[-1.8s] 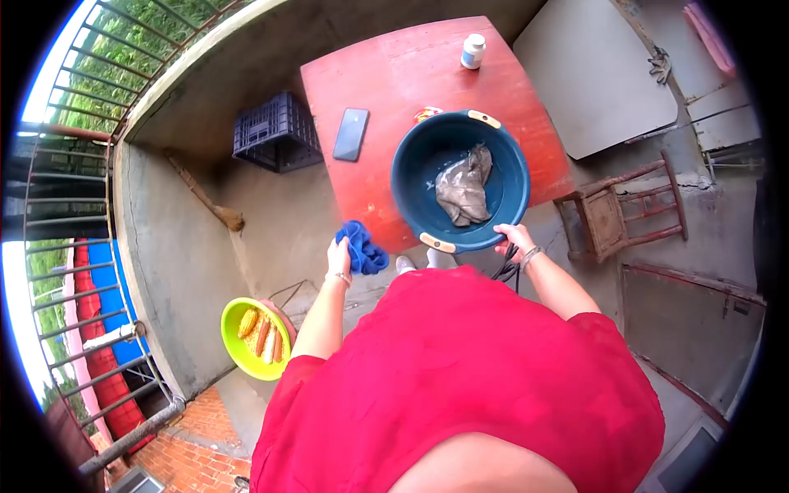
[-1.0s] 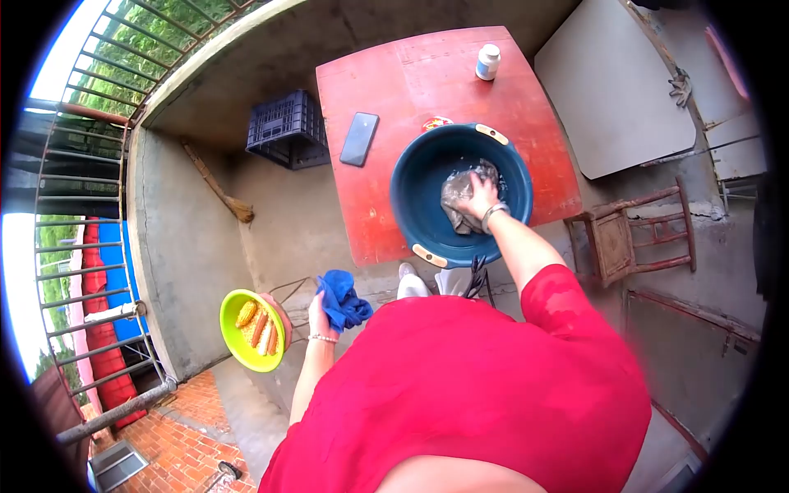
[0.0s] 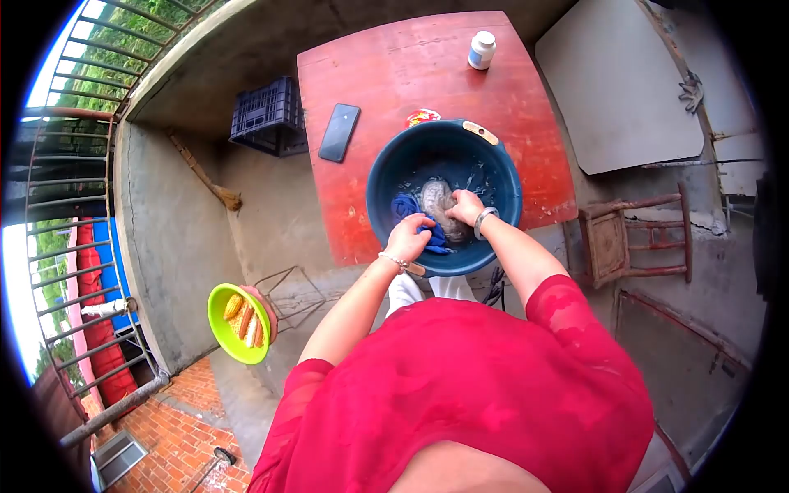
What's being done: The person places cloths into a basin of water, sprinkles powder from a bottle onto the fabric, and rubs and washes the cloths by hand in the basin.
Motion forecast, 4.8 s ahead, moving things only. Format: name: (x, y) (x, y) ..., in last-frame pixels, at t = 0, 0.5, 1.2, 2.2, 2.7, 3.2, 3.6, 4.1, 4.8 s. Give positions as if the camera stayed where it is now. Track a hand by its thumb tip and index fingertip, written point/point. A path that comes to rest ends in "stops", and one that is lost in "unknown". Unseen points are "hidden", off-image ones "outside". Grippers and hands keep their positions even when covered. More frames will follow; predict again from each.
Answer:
gray cloth: (440, 206) (429, 201) (452, 222) (447, 199) stops
white powder bottle: (481, 52) (481, 52) (481, 52) (481, 52) (480, 53) (515, 77) (527, 142) (485, 225) (498, 230)
white bottle cap: (485, 39) (485, 39) (485, 39) (485, 39) (508, 51) (532, 64) (559, 127) (502, 224) (524, 228)
left hand: (427, 233)/(431, 224) (411, 187)/(444, 189) (441, 190)/(452, 198) (449, 215)/(446, 210) (457, 241)/(443, 215) (453, 239)/(440, 214) (486, 203)/(458, 168) (485, 247)/(470, 220) (505, 251)/(491, 224)
right hand: (446, 214)/(452, 199) (425, 209)/(420, 187) (440, 182)/(446, 186) (556, 195)/(552, 184) (498, 51)/(481, 32) (527, 67)/(525, 56) (551, 129)/(550, 120) (492, 234)/(500, 220) (514, 250)/(504, 213)

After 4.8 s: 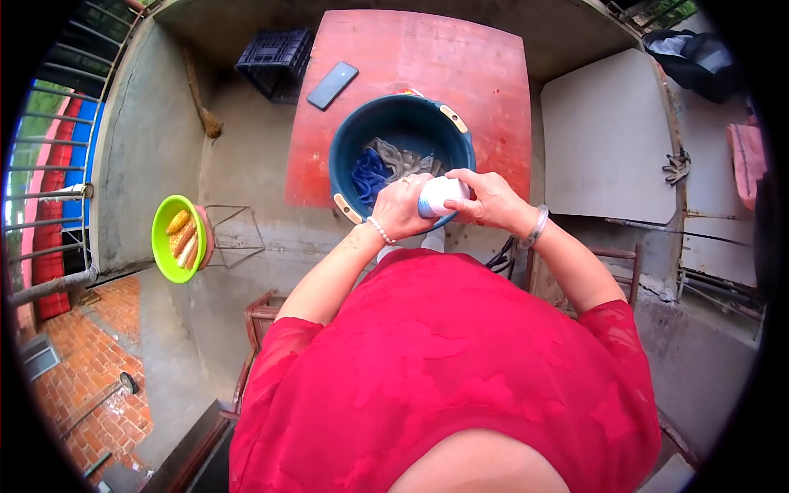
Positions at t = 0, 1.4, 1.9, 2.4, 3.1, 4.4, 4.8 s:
white powder bottle: (440, 197) (438, 190) (446, 184) (455, 179) (437, 173) (505, 145) (496, 155)
white bottle cap: (462, 191) (491, 196) stops
left hand: (440, 212)/(433, 181) (445, 203)/(437, 166) (438, 196)/(437, 164) (458, 208)/(453, 174) (394, 218)/(392, 207) (398, 208)/(390, 197) (406, 181)/(389, 169)
right hand: (447, 204)/(448, 173) (500, 174)/(498, 154) (475, 209)/(466, 181) (453, 204)/(451, 163) (443, 190)/(443, 160) (496, 152)/(513, 134) (513, 164)/(529, 143)

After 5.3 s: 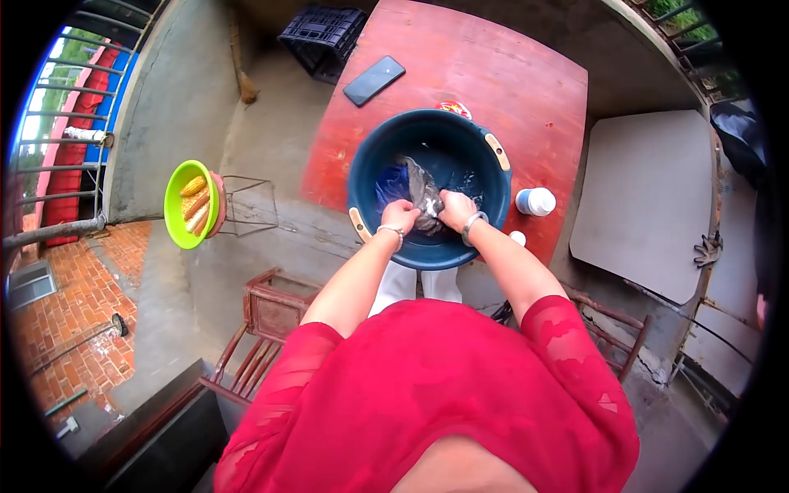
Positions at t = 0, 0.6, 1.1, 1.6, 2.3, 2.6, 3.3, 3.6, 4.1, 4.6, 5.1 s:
gray cloth: (424, 200) (419, 191) (433, 184) (435, 218) (440, 195) (425, 206) (418, 206) (429, 219) (435, 220) (429, 223) (436, 198)
left hand: (419, 210)/(412, 207) (413, 188)/(429, 192) (415, 181)/(431, 192) (423, 185)/(437, 194) (412, 199)/(409, 192) (415, 212)/(416, 207) (410, 184)/(426, 194) (421, 188)/(431, 194) (425, 191)/(433, 198) (421, 194)/(430, 200) (415, 192)/(413, 193)
right hand: (441, 216)/(443, 201) (413, 203)/(419, 200) (418, 194)/(425, 198) (434, 188)/(442, 194) (471, 188)/(473, 168) (433, 205)/(432, 189) (398, 222)/(407, 217) (425, 192)/(435, 196) (431, 192)/(438, 202) (425, 196)/(432, 203) (467, 198)/(460, 189)

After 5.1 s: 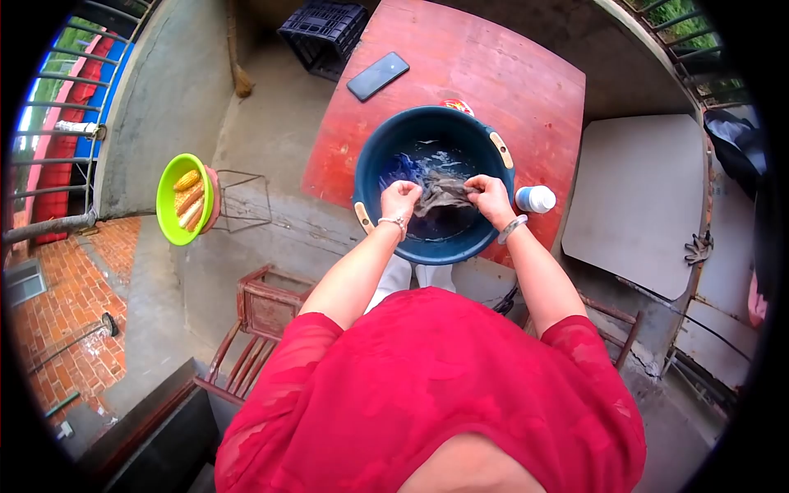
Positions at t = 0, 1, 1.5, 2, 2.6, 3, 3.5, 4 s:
gray cloth: (441, 194) (422, 198) (425, 214) (420, 201) (440, 195) (424, 204) (430, 191) (425, 198)
left hand: (419, 188)/(417, 188) (404, 176)/(423, 179) (417, 184)/(429, 191) (417, 189)/(431, 198) (416, 182)/(404, 165) (413, 203)/(405, 192) (419, 200)/(422, 202) (411, 186)/(433, 190)
right hand: (471, 194)/(464, 185) (419, 224)/(408, 214) (426, 195)/(427, 190) (421, 205)/(417, 197) (464, 205)/(461, 196) (430, 203)/(436, 196) (441, 189)/(447, 186) (404, 215)/(408, 211)

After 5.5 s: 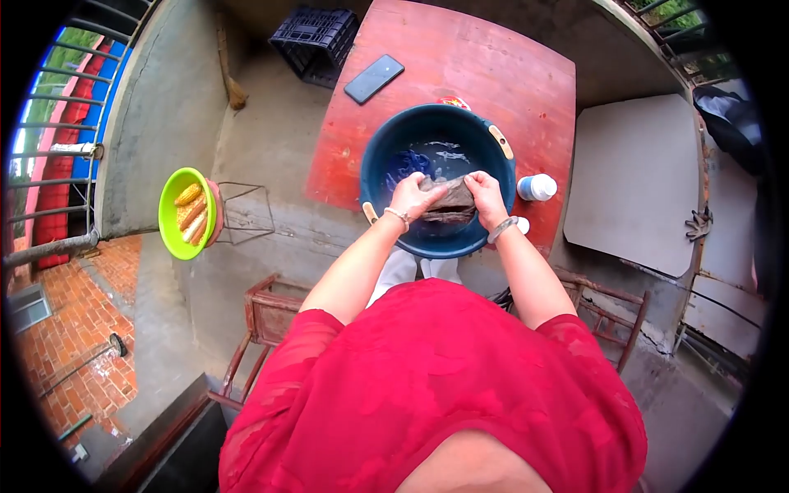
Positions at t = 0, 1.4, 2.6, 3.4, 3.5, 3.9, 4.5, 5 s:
gray cloth: (449, 200) (433, 187) (432, 211) (425, 205) stops
white powder bottle: (535, 187) (535, 187) (535, 187) (535, 187) (535, 187) (540, 185) (568, 203) (570, 207)
white bottle cap: (523, 226) (523, 226) (523, 226) (551, 182) (550, 180) (549, 181) (578, 200) (578, 205)
left hand: (442, 186)/(428, 184) (419, 171)/(452, 182) (436, 202)/(423, 198) (504, 186)/(502, 177) (533, 208)/(534, 186) (551, 198)/(534, 167) (577, 212)/(572, 195) (572, 218)/(569, 201)
right hand: (465, 175)/(463, 179) (436, 194)/(435, 191) (505, 217)/(502, 214) (559, 198)/(557, 181) (558, 194)/(552, 180) (557, 190)/(553, 181) (579, 195)/(583, 190) (594, 214)/(594, 193)

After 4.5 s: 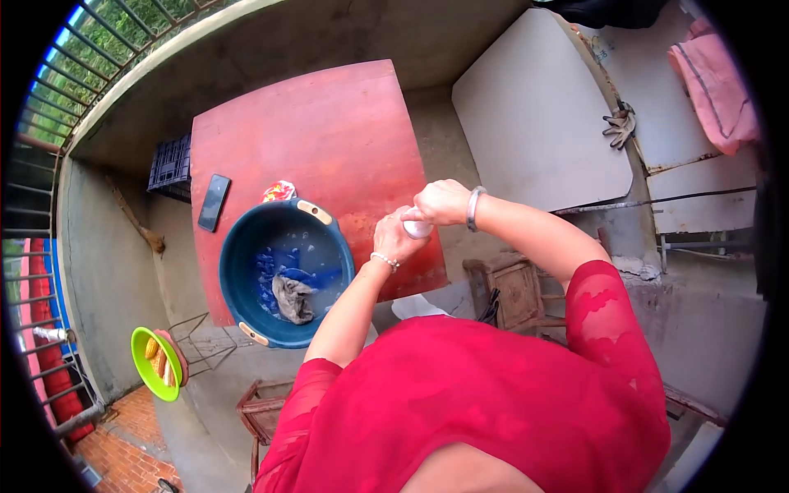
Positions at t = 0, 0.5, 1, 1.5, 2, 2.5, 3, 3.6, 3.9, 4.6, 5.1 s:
dark blue plastic basin: (287, 272) (287, 272) (287, 272) (287, 272) (287, 272) (287, 272) (287, 275) (363, 258) (380, 255) stops
gray cloth: (293, 298) (293, 298) (293, 298) (293, 298) (293, 298) (293, 298) (293, 298) (293, 298) (293, 298) (372, 258) (372, 256)
white powder bottle: (417, 226) (414, 232) (411, 214) (384, 186) (387, 187) (363, 149) stops
white bottle cap: (420, 218) (418, 227) (415, 204) (383, 177) (386, 174) (363, 136) stops
left hand: (427, 231)/(414, 216) (422, 242)/(411, 225) (423, 226)/(407, 210) (390, 196)/(368, 185) (392, 197)/(374, 190) (285, 261)/(257, 249) (296, 329)/(292, 330) (356, 314)/(353, 317) (351, 313)/(358, 324) (354, 265)/(346, 262) (345, 249)/(356, 249)
right hand: (409, 218)/(421, 204) (429, 234)/(417, 210) (408, 215)/(416, 195) (377, 185)/(373, 166) (385, 190)/(374, 169) (365, 144)/(358, 128) (340, 237)/(341, 217) (430, 242)/(433, 244) (446, 241)/(445, 238) (382, 265)/(385, 251) (372, 257)/(355, 250)

